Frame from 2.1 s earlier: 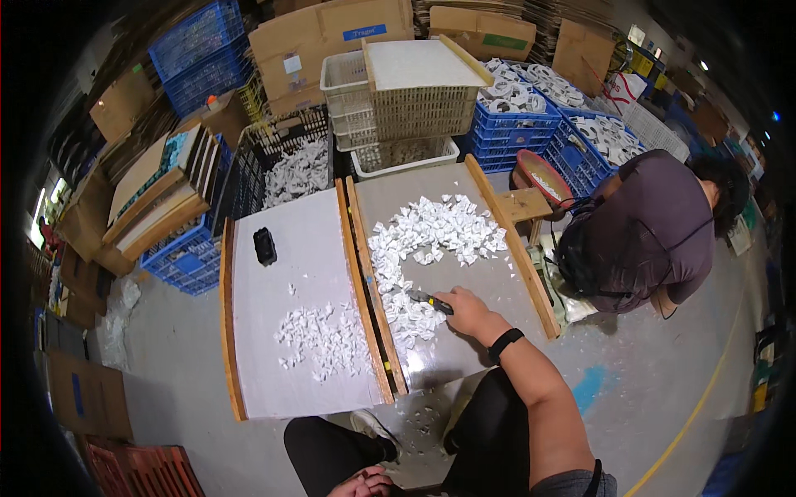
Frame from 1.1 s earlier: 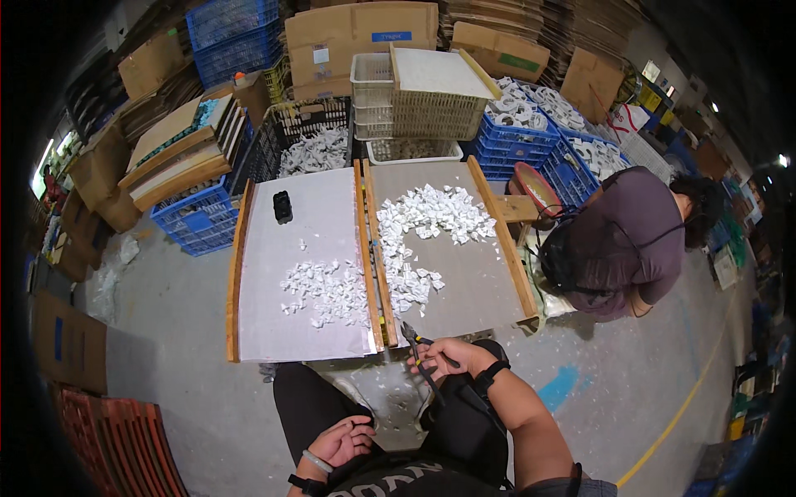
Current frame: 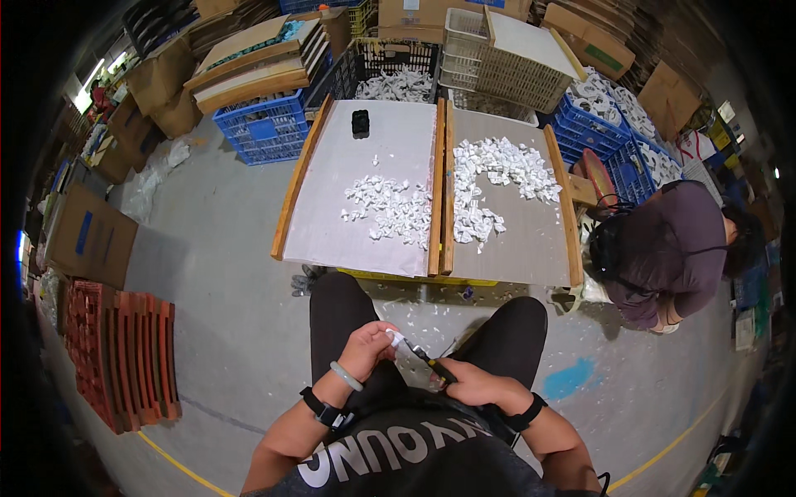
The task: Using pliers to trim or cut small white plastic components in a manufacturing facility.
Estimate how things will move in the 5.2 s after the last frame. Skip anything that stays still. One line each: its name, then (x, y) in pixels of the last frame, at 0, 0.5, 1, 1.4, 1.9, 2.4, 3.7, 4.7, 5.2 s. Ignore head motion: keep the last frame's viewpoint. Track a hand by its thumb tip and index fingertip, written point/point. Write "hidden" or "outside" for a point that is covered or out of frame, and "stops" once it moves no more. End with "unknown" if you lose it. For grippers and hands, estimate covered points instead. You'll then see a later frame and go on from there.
black and yellow pliers: (432, 363) (458, 365) (438, 370) (439, 371) (443, 371) (443, 372) (439, 371) (434, 369) (437, 346)
small white plastic component: (396, 338) (396, 333) (408, 341) (409, 343) (410, 347) (409, 347) (405, 350) (405, 350) hidden
left hand: (391, 333)/(396, 331) (390, 331)/(400, 326) (399, 339)/(406, 333) (402, 342)/(407, 335) (403, 345)/(411, 339) (403, 346)/(410, 339) (402, 346)/(411, 342) (400, 342)/(405, 341) (392, 358)/(397, 347)
right hand: (449, 385)/(433, 369) (459, 391)/(446, 375) (448, 393)/(437, 380) (450, 392)/(441, 383) (457, 391)/(445, 374) (456, 394)/(449, 376) (449, 390)/(447, 374) (444, 385)/(441, 368) (426, 366)/(421, 357)

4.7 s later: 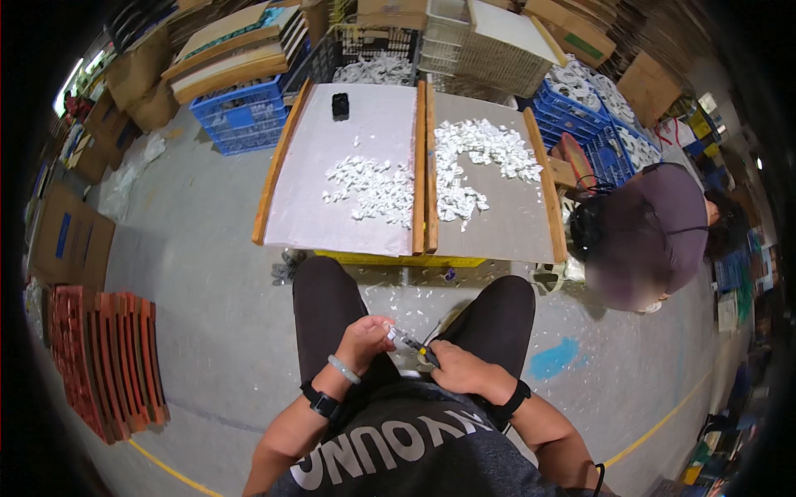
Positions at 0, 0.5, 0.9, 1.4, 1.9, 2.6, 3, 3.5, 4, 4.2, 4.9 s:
black and yellow pliers: (423, 352) (424, 328) (426, 308) (419, 314) (436, 334) (426, 352) stops
left hand: (387, 325)/(392, 324) (380, 341)/(384, 330) (382, 338)/(385, 326) (383, 345)/(385, 329) (379, 326)/(387, 319) (381, 323)/(390, 323) (383, 325)/(391, 327) stops
right hand: (434, 367)/(430, 350) (414, 349)/(408, 341) (424, 339)/(421, 330) (417, 341)/(415, 336) (431, 358)/(425, 348) (434, 374)/(425, 359) (435, 372)/(425, 358) (436, 366)/(435, 365) (436, 367)/(437, 354) (435, 368)/(436, 354) (435, 367)/(431, 350)

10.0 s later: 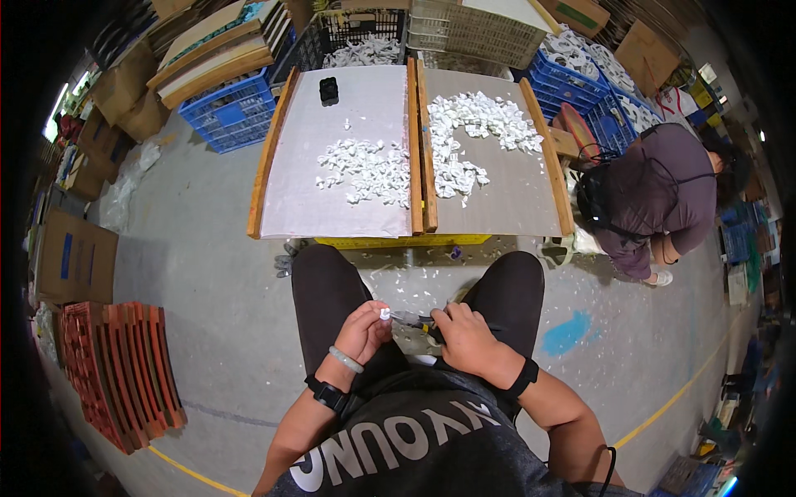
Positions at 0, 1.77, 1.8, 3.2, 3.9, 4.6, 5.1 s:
black and yellow pliers: (427, 324) (418, 324) (419, 322) (412, 294) (430, 197) (469, 233) (468, 222)
right hand: (447, 339)/(440, 319) (442, 338)/(430, 317) (442, 336)/(430, 316) (404, 315)/(403, 309) (417, 200)/(418, 204) (465, 249)/(455, 243) (464, 237)/(459, 235)

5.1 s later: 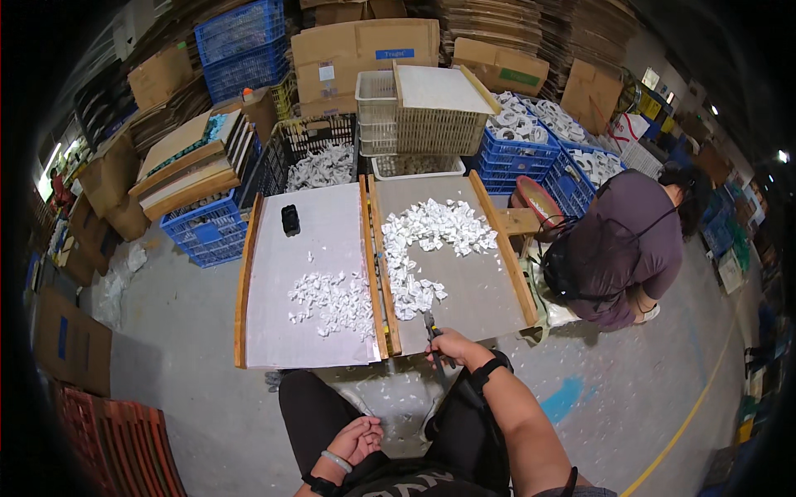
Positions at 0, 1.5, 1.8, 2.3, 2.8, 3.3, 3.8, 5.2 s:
black and yellow pliers: (434, 333) (392, 402) (409, 425) (424, 428) (411, 444) (413, 444) (415, 438) (390, 428)
small white plastic component: (425, 309) hidden (363, 430) (365, 438) (368, 432) (370, 434) (370, 432) hidden
right hand: (432, 348)/(428, 347) (403, 434)/(395, 421) (405, 447)/(400, 439) (427, 451)/(423, 447) (429, 461)/(413, 445) (431, 457)/(416, 446) (431, 451)/(427, 443) (404, 447)/(397, 437)

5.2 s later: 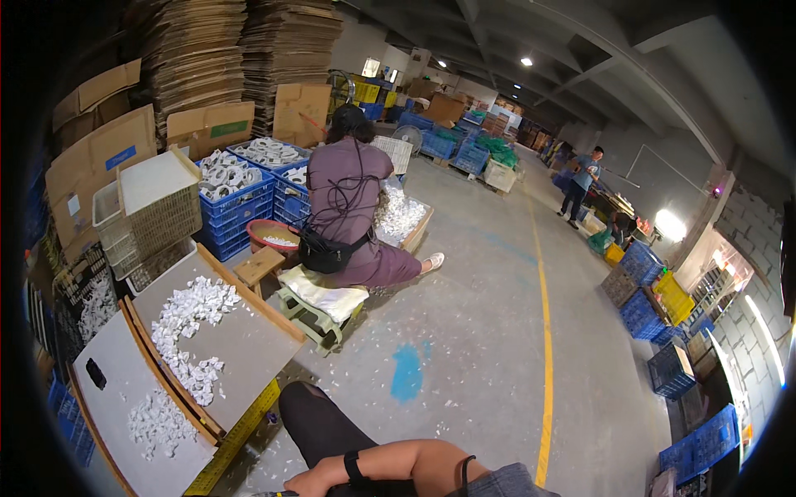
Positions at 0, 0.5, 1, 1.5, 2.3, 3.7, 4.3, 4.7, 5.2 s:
black and yellow pliers: (280, 493) (286, 494) (297, 490) (295, 493) (297, 492) (295, 491) (287, 492) (290, 487) (283, 488)
right hand: outside/(294, 496) outside/(301, 493) (318, 496)/(307, 490) (318, 495)/(306, 486) (318, 495)/(308, 485) (321, 494)/(301, 488) (310, 488)/(283, 480) (310, 484)/(296, 478) (309, 485)/(283, 477)

